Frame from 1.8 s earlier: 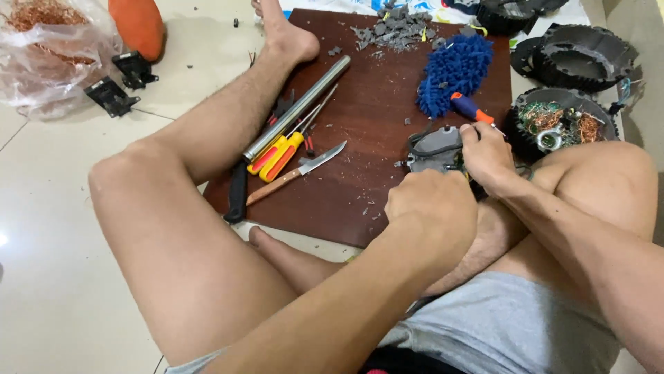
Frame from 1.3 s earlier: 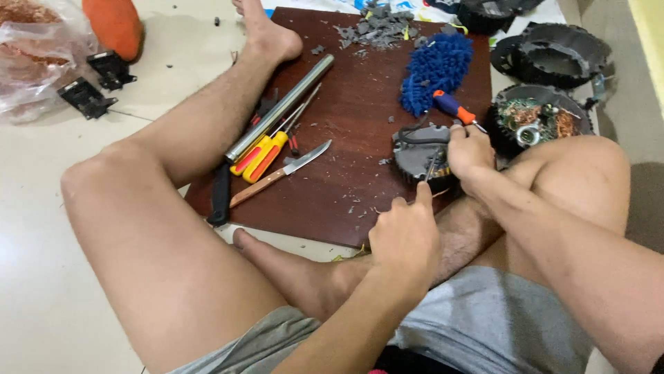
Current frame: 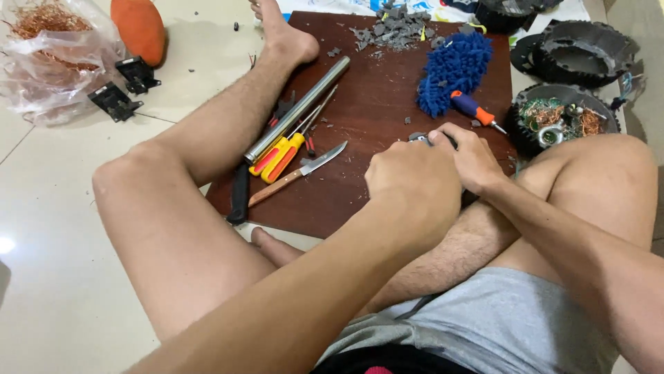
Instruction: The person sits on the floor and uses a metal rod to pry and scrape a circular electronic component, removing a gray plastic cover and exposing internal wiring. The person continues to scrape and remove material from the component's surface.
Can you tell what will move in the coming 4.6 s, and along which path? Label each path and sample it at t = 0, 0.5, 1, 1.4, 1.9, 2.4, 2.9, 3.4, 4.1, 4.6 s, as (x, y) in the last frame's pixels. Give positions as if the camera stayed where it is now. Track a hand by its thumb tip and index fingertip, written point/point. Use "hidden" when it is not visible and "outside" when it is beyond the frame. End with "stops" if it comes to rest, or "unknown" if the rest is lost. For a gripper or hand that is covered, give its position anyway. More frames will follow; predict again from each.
round gray electronic component with black cable: (423, 141) (423, 172) (423, 167) (425, 182) (427, 181) (430, 167) (431, 171) (437, 168) (431, 169) (426, 168)
long metal rod tool with dark handle: hidden (397, 203) (385, 210) (388, 193) (394, 204) (399, 215) (414, 209) (427, 204) (374, 214) (370, 220)
left hand: (426, 183)/(425, 152) (372, 219)/(389, 212) (363, 228)/(372, 215) (364, 197)/(372, 203) (382, 210)/(380, 210) (389, 235)/(395, 225) (424, 227)/(420, 218) (429, 258)/(417, 213) (368, 243)/(368, 224) (365, 242)/(362, 230)
right hand: (433, 133)/(426, 139) (424, 133)/(423, 141) (431, 125)/(437, 128) (422, 138)/(421, 146) (419, 138)/(424, 144) (443, 131)/(443, 137) (446, 137)/(447, 143) (460, 131)/(455, 146) (436, 164)/(435, 146) (444, 152)/(426, 130)

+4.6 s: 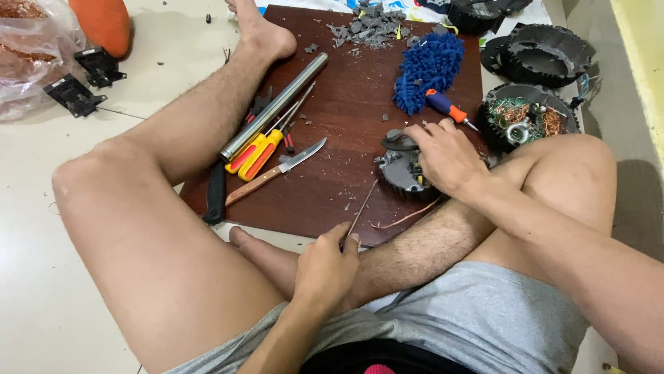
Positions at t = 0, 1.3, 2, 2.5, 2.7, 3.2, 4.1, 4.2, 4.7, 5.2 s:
round gray electronic component with black cable: (411, 168) (418, 167) (407, 157) (402, 162) (406, 166) (422, 151) stops
long metal rod tool with dark handle: (356, 219) (363, 213) (385, 203) (379, 211) (386, 207) (410, 204) (418, 200) (418, 199) (423, 197) (407, 204)
left hand: (351, 242)/(348, 229) (357, 235)/(354, 225) (366, 219)/(381, 207) (362, 223)/(373, 216) (370, 214)/(381, 214) (403, 236)/(406, 224) (423, 227)/(411, 217) (413, 216)/(412, 216) (430, 234)/(422, 211) (397, 212)/(399, 207)
right hand: (428, 152)/(410, 130) (419, 138)/(435, 138) (391, 145)/(416, 134) (388, 147)/(403, 132) (389, 149)/(404, 138) (413, 123)/(432, 124) (412, 123)/(428, 119) (413, 121)/(431, 119) (426, 117)/(438, 117) (420, 118)/(439, 120)

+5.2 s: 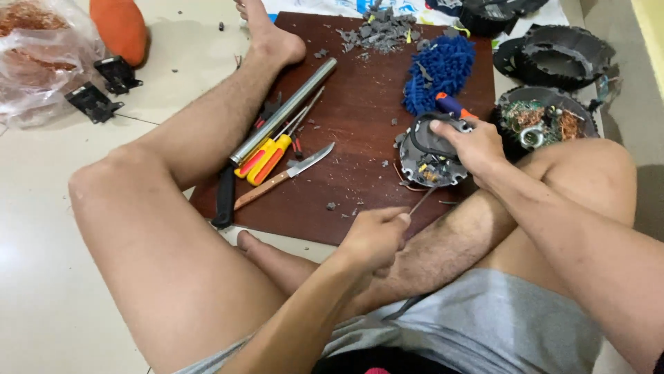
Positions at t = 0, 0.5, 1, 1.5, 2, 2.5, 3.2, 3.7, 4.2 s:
round gray electronic component with black cable: (433, 152) (429, 152) (424, 160) (422, 159) (421, 160) (421, 160) (429, 157) (424, 156) (422, 155)
long metal rod tool with dark handle: (414, 209) (397, 217) (401, 210) (402, 206) (403, 202) (405, 204) (381, 197) (393, 203) (396, 200)
left hand: (403, 217)/(406, 212) (380, 230)/(387, 227) (383, 227)/(399, 217) (386, 230)/(393, 220) (385, 225)/(390, 220) (389, 236)/(394, 230) (365, 206)/(370, 210) (381, 225)/(388, 219) (382, 224)/(390, 215)
right hand: (428, 122)/(448, 124) (424, 127)/(442, 126) (414, 138)/(431, 132) (413, 137)/(430, 132) (412, 139)/(430, 133) (412, 137)/(432, 134) (418, 133)/(435, 135) stops

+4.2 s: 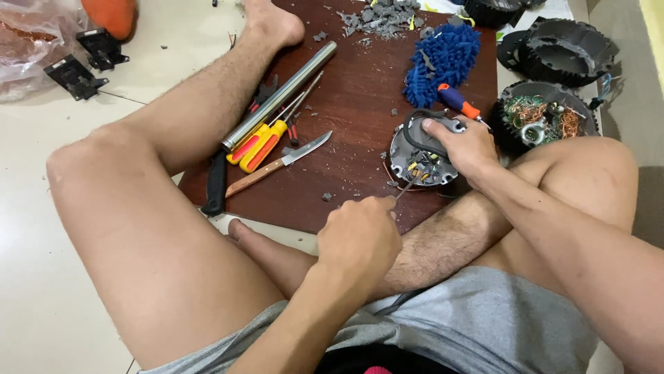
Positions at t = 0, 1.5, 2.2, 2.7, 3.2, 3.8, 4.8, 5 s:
round gray electronic component with black cable: (424, 151) (429, 159) (422, 156) (423, 161) (433, 140) (437, 144) (446, 131) (440, 133)
long metal rod tool with dark handle: (398, 196) (403, 208) (379, 206) (398, 192) (416, 179) (402, 178) (421, 187) (405, 177)
left hand: (383, 221)/(392, 211) (392, 225)/(399, 219) (365, 217)/(371, 211) (383, 199)/(378, 199) (437, 218)/(429, 215) (390, 195)/(391, 193) (414, 179)/(434, 196) (400, 196)/(403, 189)
right hand: (423, 126)/(440, 128) (415, 136)/(432, 141) (417, 132)/(435, 134) (411, 138)/(426, 132) (438, 112)/(461, 111) (441, 122)/(471, 117) (447, 111)/(472, 106) (437, 118)/(463, 110)

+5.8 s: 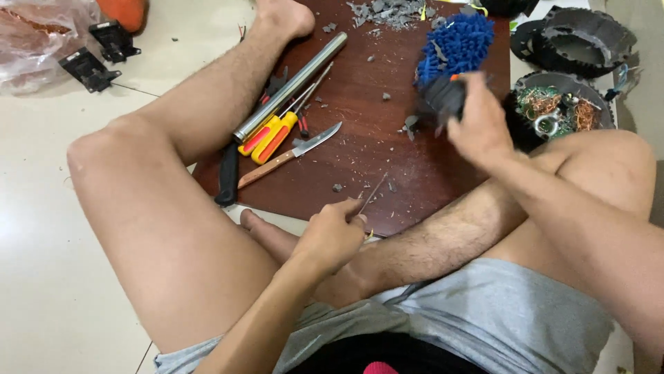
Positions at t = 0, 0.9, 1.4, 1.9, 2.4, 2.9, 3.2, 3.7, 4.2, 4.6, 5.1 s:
round gray electronic component with black cable: (444, 102) (499, 103) (483, 107) (437, 151) (427, 158) (424, 155) (425, 156) (430, 147) (437, 153) (428, 162) (425, 164)
long metal rod tool with dark handle: (366, 203) (377, 158) (357, 108) (379, 205) (382, 212) (356, 207) (369, 201) (378, 180) (386, 160) (393, 176) (402, 198)
flat gray cover fragment: (411, 122) (411, 122) (372, 78) (372, 66) stops
left hand: (356, 222)/(362, 209) (365, 169)/(368, 161) (348, 124)/(345, 118) (368, 228)/(371, 216) (361, 224)/(370, 216) (343, 210)/(347, 210) (352, 211)/(361, 206) (425, 199)/(427, 205) (369, 155)/(378, 164) (371, 199)/(373, 204) (372, 227)/(375, 218)
right hand: (456, 118)/(462, 78) (544, 85)/(516, 88) (529, 75)/(506, 90) (435, 118)/(449, 118) (422, 130)/(431, 129) (416, 129)/(427, 131) (417, 131)/(426, 132) (421, 129)/(429, 126) (429, 123)/(439, 122) (420, 135)/(429, 135) (418, 137)/(427, 136)

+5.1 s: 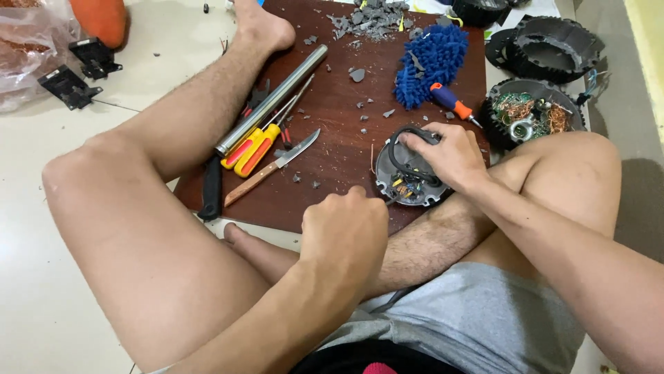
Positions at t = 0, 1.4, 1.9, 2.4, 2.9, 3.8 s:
long metal rod tool with dark handle: (389, 203) hidden (371, 187) (363, 187) (378, 186) (369, 190)
left hand: (360, 232)/(363, 223) (377, 204)/(377, 212) (357, 187)/(332, 192) (349, 184)/(330, 189) (366, 194)/(349, 204) (353, 185)/(325, 189)

